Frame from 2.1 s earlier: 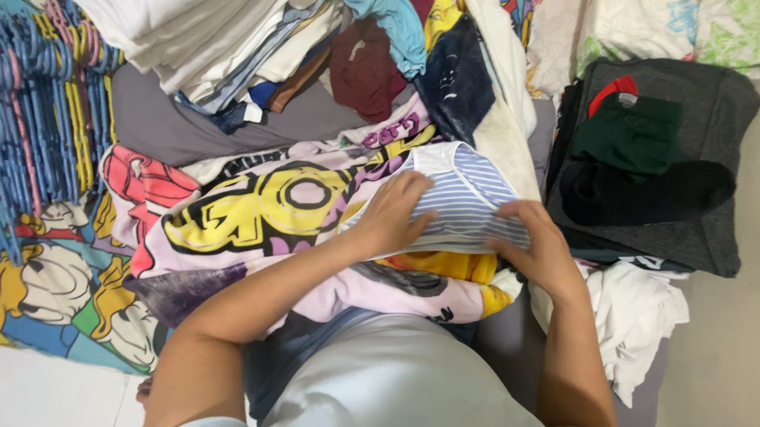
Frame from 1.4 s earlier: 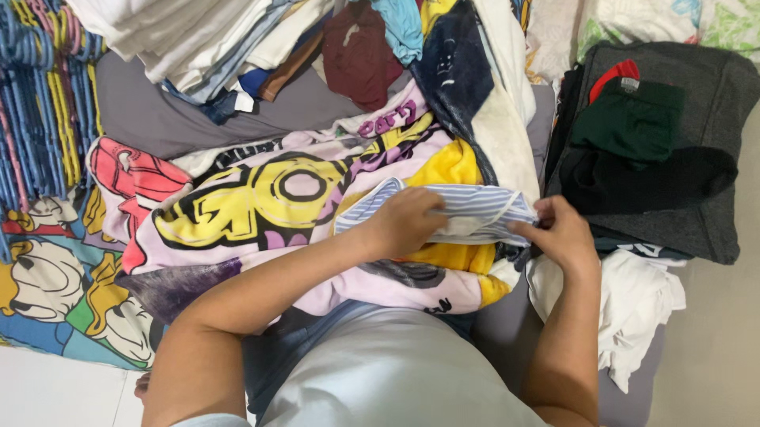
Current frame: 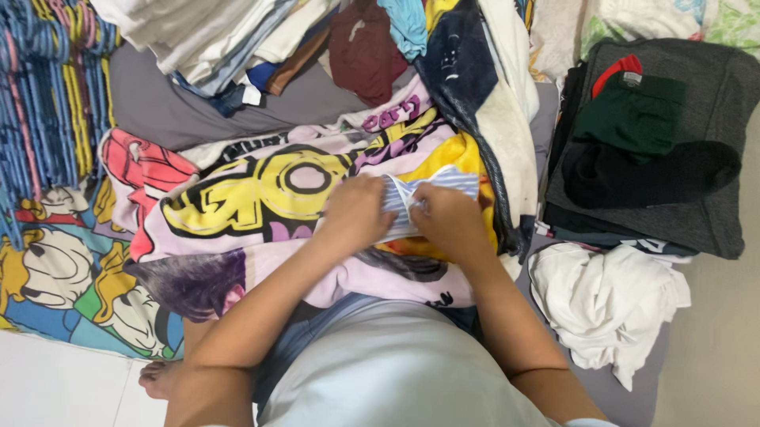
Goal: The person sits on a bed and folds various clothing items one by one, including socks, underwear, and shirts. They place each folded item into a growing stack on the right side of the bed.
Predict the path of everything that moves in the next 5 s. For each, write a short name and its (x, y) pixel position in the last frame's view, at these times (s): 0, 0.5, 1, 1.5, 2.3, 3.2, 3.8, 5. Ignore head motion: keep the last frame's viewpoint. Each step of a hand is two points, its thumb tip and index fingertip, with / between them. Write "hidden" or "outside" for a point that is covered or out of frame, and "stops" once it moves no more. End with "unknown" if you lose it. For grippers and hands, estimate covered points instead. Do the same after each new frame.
blue and white striped underwear: (416, 202) (437, 199) (447, 200) (487, 185) (675, 101) (645, 112) stops
light blue underwear: (405, 21) (405, 21) (405, 21) (405, 21) (405, 21) (405, 21) outside (387, 20)
left hand: (390, 215)/(382, 196) (424, 206)/(423, 171) (440, 261)/(468, 224) (452, 210)/(476, 180) (611, 139)/(647, 90) (432, 62)/(420, 21) outside (430, 94)/(401, 31)
right hand: (411, 206)/(418, 198) (435, 197)/(421, 194) (469, 215)/(471, 197) (515, 189)/(510, 165) (707, 68)/(711, 63) (536, 156)/(525, 162) (449, 227)/(447, 212) (425, 56)/(415, 54)

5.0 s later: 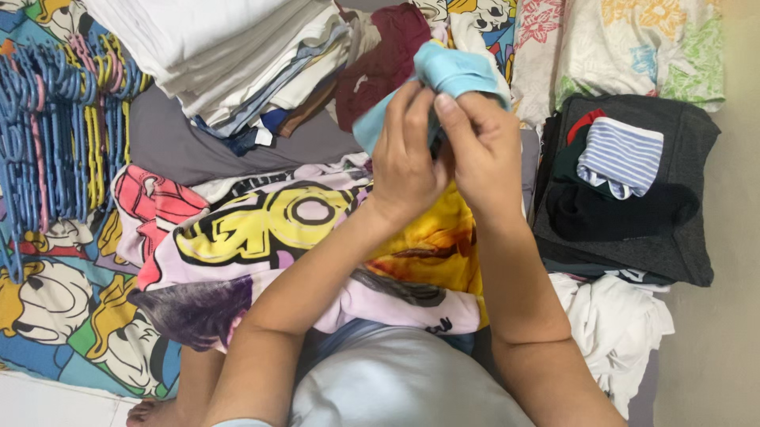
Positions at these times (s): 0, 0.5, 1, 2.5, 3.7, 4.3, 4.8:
light blue underwear: (439, 83) (420, 201) (491, 189) (479, 228) (438, 222) (439, 216) (440, 216)
left hand: (446, 136)/(427, 88) (446, 156)/(457, 141) (365, 145)/(388, 121) (284, 196)/(269, 180) (404, 278)/(416, 271) (384, 181)/(359, 158) (348, 171)/(356, 164)
right hand: (445, 106)/(435, 105) (451, 164)/(494, 124) (538, 200)/(551, 188) (664, 234)/(655, 233) (450, 295)/(448, 289) (508, 214)/(542, 207) (553, 220)/(550, 231)

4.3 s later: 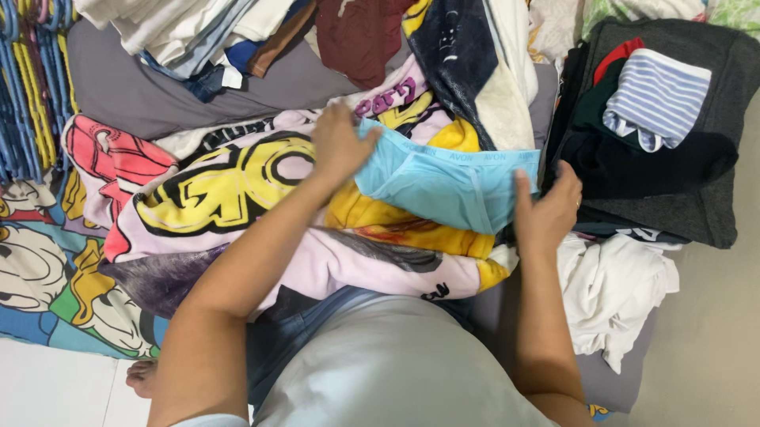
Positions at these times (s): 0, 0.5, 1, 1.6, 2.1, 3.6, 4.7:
light blue underwear: (442, 184) (443, 184) (432, 178) (436, 185) (642, 122) (704, 105) (704, 105)
dark maroon underwear: (359, 36) (359, 36) (359, 36) (359, 36) (359, 36) (362, 51) (366, 119)
left hand: (378, 132)/(348, 104) (334, 122)/(343, 113) (447, 163)/(458, 158) (410, 176)/(391, 139) (561, 113)/(591, 104) (324, 19)/(329, 17) (367, 178)/(379, 152)
right hand: (521, 174)/(561, 167) (570, 181)/(565, 194) (460, 157)/(463, 157) (452, 184)/(483, 147) (658, 144)/(662, 115) (353, 118)/(367, 78) (398, 153)/(389, 140)

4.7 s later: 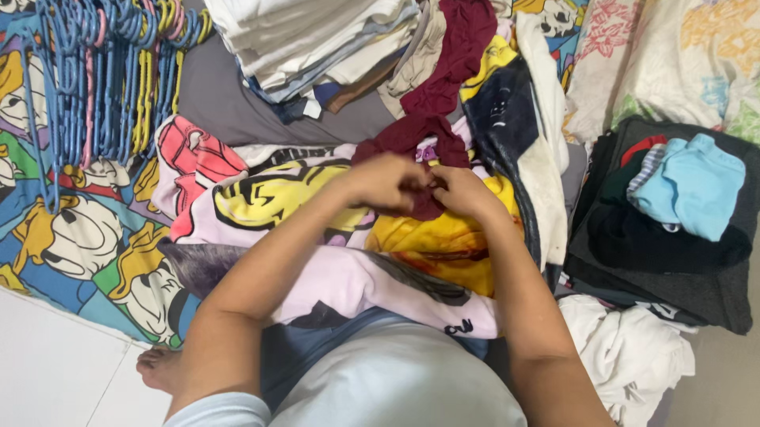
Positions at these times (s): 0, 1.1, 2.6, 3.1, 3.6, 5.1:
dark maroon underwear: (413, 160) (449, 150) (479, 215) (531, 204) (636, 200) (719, 172)
burgundy red underwear: (457, 53) (457, 53) (457, 53) (457, 53) (457, 53) (467, 68)
left hand: (408, 208)/(421, 188) (331, 126)/(336, 116) (445, 245)/(452, 189) (489, 226)/(508, 171) (524, 231)/(526, 180) (425, 79)/(442, 72)
right hand: (434, 193)/(428, 181) (593, 141)/(575, 141) (458, 255)/(490, 210) (548, 221)/(507, 195) (659, 190)/(651, 179) (490, 153)/(514, 114)

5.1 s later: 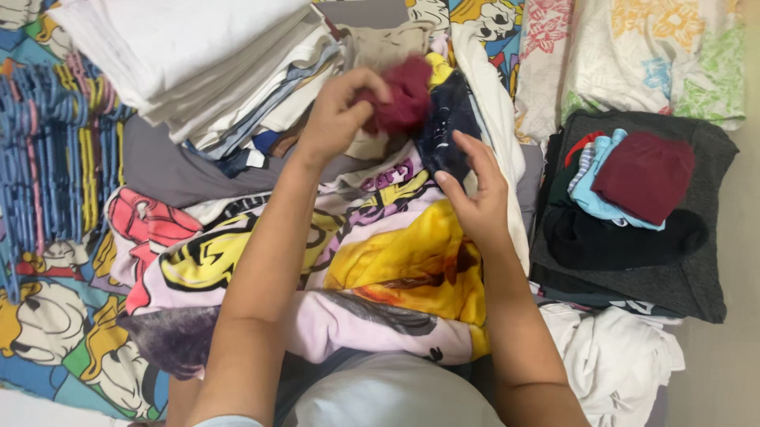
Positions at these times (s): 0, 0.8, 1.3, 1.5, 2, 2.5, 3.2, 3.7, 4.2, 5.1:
burgundy red underwear: (404, 97) (310, 296) (364, 253) (411, 217) (471, 242) (445, 223) (432, 257) (436, 252) (439, 246) (488, 280)
left hand: (365, 114)/(380, 105) (351, 226)/(427, 198) (254, 156)/(278, 116) (298, 179)/(314, 164) (325, 188)/(311, 188) (353, 169)/(345, 169) (408, 293)/(431, 234) (419, 252)/(420, 204) (418, 236)/(425, 206) (527, 241)/(524, 207)
right hand: (441, 177)/(457, 136) (416, 227)/(392, 145) (484, 243)/(492, 248) (548, 201)/(547, 191) (655, 263)/(651, 241) (556, 210)/(563, 198) (451, 302)/(470, 253) (475, 257)/(460, 234) (492, 218)/(472, 199) (487, 254)/(494, 212)

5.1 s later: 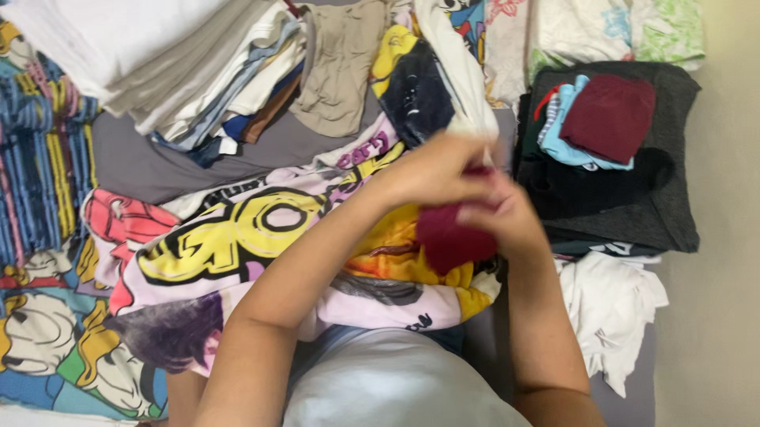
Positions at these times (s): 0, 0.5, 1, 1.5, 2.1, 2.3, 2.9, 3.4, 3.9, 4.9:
burgundy red underwear: (457, 231) (625, 105) (612, 109) (622, 105) (622, 105) (622, 105) (622, 105) (622, 105) (622, 105) hidden
beige underwear: (336, 69) (336, 69) (336, 69) (336, 69) (350, 125) (328, 168) (360, 152) (364, 189) (453, 214) (262, 276)
left hand: (494, 194)/(490, 162) (585, 140)/(604, 95) (471, 128)/(470, 102) (320, 122)/(306, 115) (332, 84)/(332, 64) (322, 122)/(342, 95) (198, 96)/(199, 65) (228, 154)/(231, 142) (185, 240)/(193, 215) outside
right hand: (459, 213)/(463, 172) (651, 88)/(733, 67) (594, 130)/(619, 106) (510, 116)/(555, 77) (370, 121)/(393, 35) (351, 111)/(328, 65) (478, 135)/(482, 109) (531, 173)/(521, 163) (602, 154)/(601, 151) (449, 143)/(458, 131)

